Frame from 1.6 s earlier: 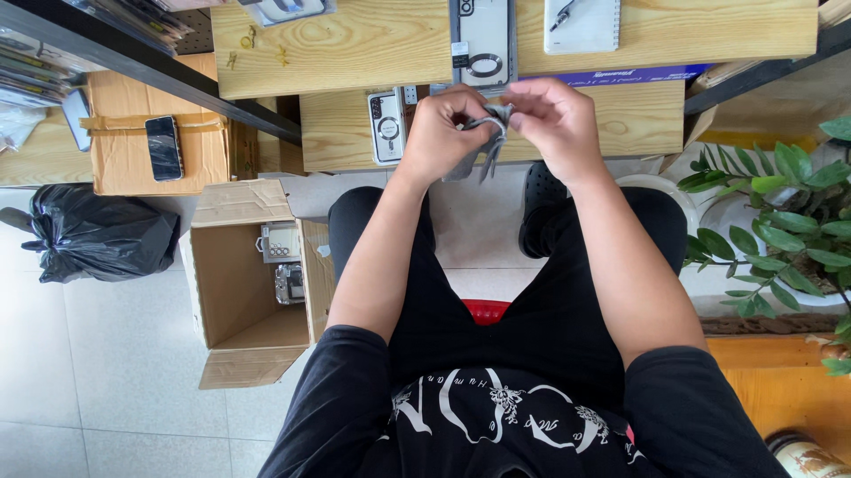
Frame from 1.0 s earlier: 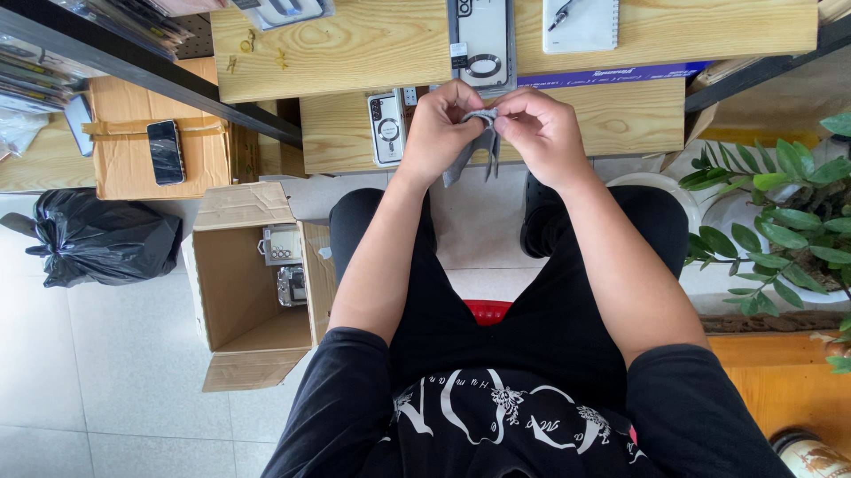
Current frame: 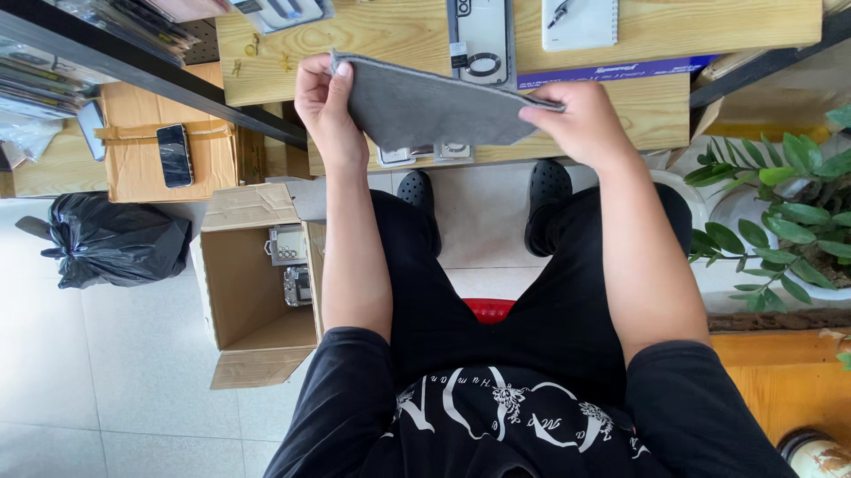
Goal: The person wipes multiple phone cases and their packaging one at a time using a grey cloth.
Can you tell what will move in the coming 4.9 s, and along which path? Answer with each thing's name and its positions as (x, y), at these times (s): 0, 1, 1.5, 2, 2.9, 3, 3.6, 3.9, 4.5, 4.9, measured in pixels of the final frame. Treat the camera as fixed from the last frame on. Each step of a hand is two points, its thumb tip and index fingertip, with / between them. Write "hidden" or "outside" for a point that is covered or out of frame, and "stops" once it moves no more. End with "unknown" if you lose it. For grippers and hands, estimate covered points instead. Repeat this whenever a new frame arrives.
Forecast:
grey cloth: (432, 106) (495, 109) (486, 124) (480, 91) (481, 132) (473, 120) (486, 132) (507, 105) (567, 66) (570, 71)
gold-rimmed phone case in clear package with red writing: (455, 149) (455, 149) (455, 149) (455, 149) (455, 149) (455, 149) (455, 149) (455, 149) (455, 149) (442, 125)
left hand: (345, 67)/(340, 72) (416, 79)/(407, 89) (493, 105)/(489, 100) (498, 114)/(482, 87) (433, 99)/(425, 95) (427, 85)/(419, 83) (468, 105)/(469, 116) (455, 91)/(465, 87) (481, 141)/(483, 147) (453, 158)/(433, 170)
right hand: (520, 113)/(520, 98) (571, 60)/(586, 90) (495, 107)/(494, 97) (491, 130)/(488, 85) (529, 117)/(514, 95) (501, 118)/(486, 114) (516, 130)/(512, 123) (557, 112)/(504, 80) (591, 52)/(578, 41) (599, 64)/(591, 47)

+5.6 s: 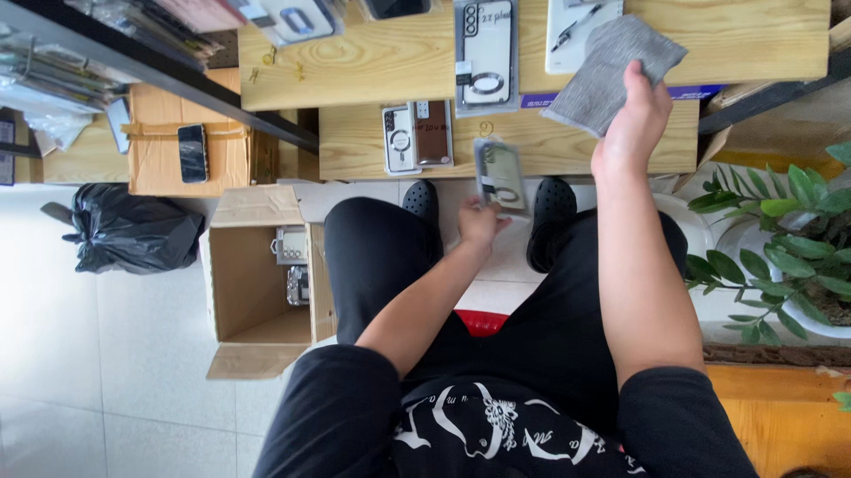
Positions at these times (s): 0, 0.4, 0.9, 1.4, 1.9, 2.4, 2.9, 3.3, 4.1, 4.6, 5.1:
grey cloth: (609, 73) (581, 87) (562, 90) (482, 110) (468, 88) (454, 198) (456, 116) (433, 164) (430, 125) (468, 105) (460, 113)
gold-rimmed phone case in clear package with red writing: (501, 177) (458, 164) (451, 79) (450, 113) (471, 149) (442, 112) (459, 109) (428, 105) (447, 154) (462, 153) (453, 149)
left hand: (495, 204)/(481, 199) (483, 241)/(457, 183) (439, 123)/(444, 79) (401, 101)/(464, 76) (444, 112)/(495, 99) (409, 106)/(426, 58) (444, 136)/(453, 79) (418, 122)/(421, 65) (409, 125)/(464, 104) (427, 133)/(486, 120) (420, 134)/(472, 122)
right hand: (627, 60)/(628, 57) (600, 77)/(594, 72) (566, 90)/(560, 90) (478, 150)/(486, 114) (442, 164)/(436, 104) (456, 234)/(446, 200) (455, 145)/(450, 98) (433, 193)/(426, 160) (416, 221)/(403, 133) (453, 171)/(463, 98) (431, 190)/(433, 119)

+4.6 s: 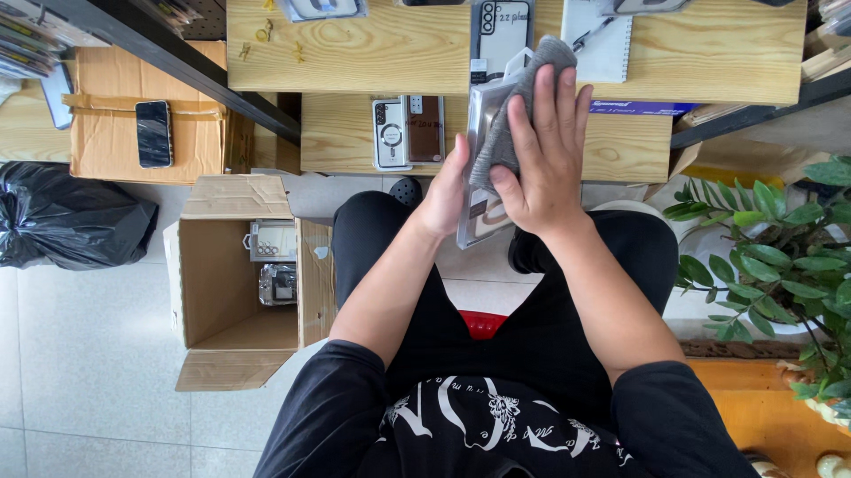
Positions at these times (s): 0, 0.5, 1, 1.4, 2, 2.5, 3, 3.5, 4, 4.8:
grey cloth: (519, 109) (507, 117) (464, 174) (534, 139) (550, 93) (484, 175) (553, 118) (485, 182) (550, 136) (537, 124)
gold-rimmed phone case in clear package with red writing: (492, 157) (484, 152) (443, 111) (458, 117) (507, 152) (438, 110) (510, 144) (429, 105) (445, 115) (438, 105)
left hand: (461, 134)/(518, 125) (455, 134)/(504, 126) (384, 96)/(462, 60) (420, 108)/(475, 70) (465, 149)/(507, 121) (381, 83)/(430, 67) (469, 124)/(505, 111) (368, 97)/(412, 64) (385, 90)/(436, 69) (379, 85)/(430, 65)
right hand: (495, 175)/(514, 101) (467, 194)/(479, 120) (434, 220)/(426, 187) (551, 161)/(552, 107) (551, 115)/(593, 54) (488, 166)/(496, 118) (563, 107)/(581, 59) (496, 153)/(476, 131) (568, 115)/(528, 92) (564, 137)/(550, 110)

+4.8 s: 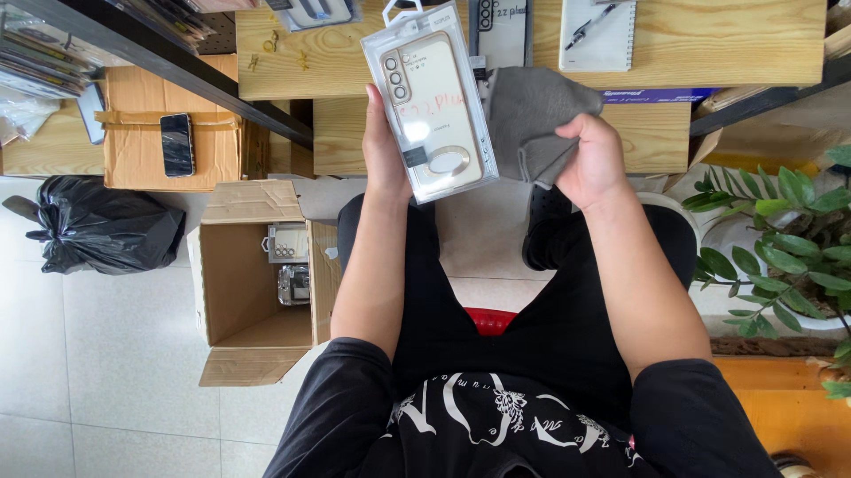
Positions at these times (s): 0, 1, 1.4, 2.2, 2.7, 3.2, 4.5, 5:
grey cloth: (535, 119) (509, 124) (500, 146) (557, 105) (554, 126) (541, 129) (546, 78) (522, 108)
gold-rimmed phone case in clear package with red writing: (431, 106) (453, 108) (419, 103) (512, 143) (505, 131) (482, 118) (475, 139) (455, 126)
left hand: (371, 90)/(421, 67) (397, 103)/(417, 81) (358, 112)/(392, 69) (511, 188)/(517, 98) (505, 171)/(505, 95) (502, 151)/(477, 85) (514, 170)/(520, 101) (501, 152)/(484, 83)
right hand: (562, 131)/(547, 105) (499, 151)/(503, 102) (505, 143)/(497, 114) (577, 145)/(567, 83) (580, 154)/(570, 90) (549, 159)/(544, 101) (547, 120)/(543, 75) (525, 141)/(516, 111)

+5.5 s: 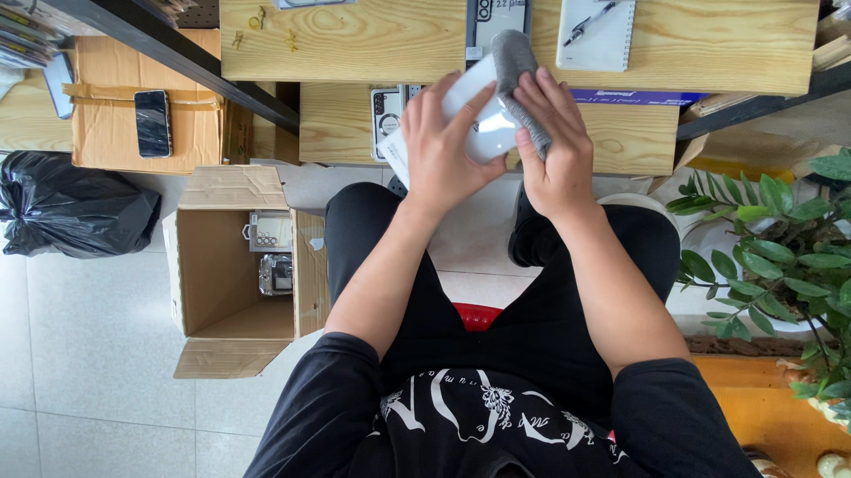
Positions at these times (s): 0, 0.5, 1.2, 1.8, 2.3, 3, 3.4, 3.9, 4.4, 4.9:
grey cloth: (519, 85) (540, 122) (453, 148) (517, 145) (491, 137) (513, 93) (462, 163) (449, 171) (521, 94) (521, 93)
gold-rimmed phone case in clear package with red writing: (459, 122) (458, 105) (437, 111) (414, 96) (465, 137) (489, 154) (461, 133) (451, 126) (481, 162) (479, 162)
left hand: (505, 147)/(490, 83) (488, 130)/(446, 63) (378, 84)/(448, 57) (353, 78)/(396, 60) (472, 117)/(487, 84) (462, 113)/(508, 110) (378, 86)/(449, 70) (383, 95)/(483, 83) (436, 116)/(489, 82) (428, 118)/(482, 79)
right hand: (520, 126)/(516, 92) (585, 110)/(565, 104) (425, 224)/(408, 183) (560, 123)/(538, 118) (475, 176)/(481, 134) (469, 163)/(461, 100) (419, 233)/(409, 183) (425, 226)/(405, 194) (493, 153)/(505, 97) (486, 158)/(494, 104)

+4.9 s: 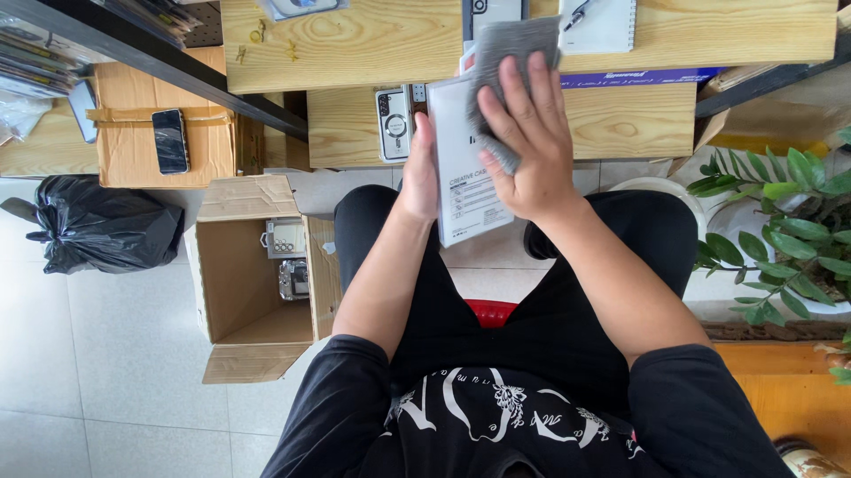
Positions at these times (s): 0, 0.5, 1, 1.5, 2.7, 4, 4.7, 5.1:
grey cloth: (511, 80) (471, 130) (438, 175) (527, 116) (472, 170) (478, 191) (537, 119) (523, 113)
gold-rimmed phone case in clear package with red writing: (475, 154) (462, 136) (397, 108) (438, 109) (386, 114) (418, 93) (485, 42) (504, 22)
left hand: (419, 113)/(473, 69) (409, 94)/(472, 74) (322, 83)/(391, 38) (388, 113)/(403, 44) (372, 178)/(325, 108) (454, 91)/(372, 49) (451, 83)/(449, 51) (491, 103)/(469, 46)
right hand: (481, 149)/(484, 94) (435, 200)/(418, 156) (427, 240)/(407, 209) (567, 101)/(560, 100) (500, 144)/(462, 126) (465, 169)/(447, 150) (549, 72)/(543, 83) (538, 65)/(535, 70)

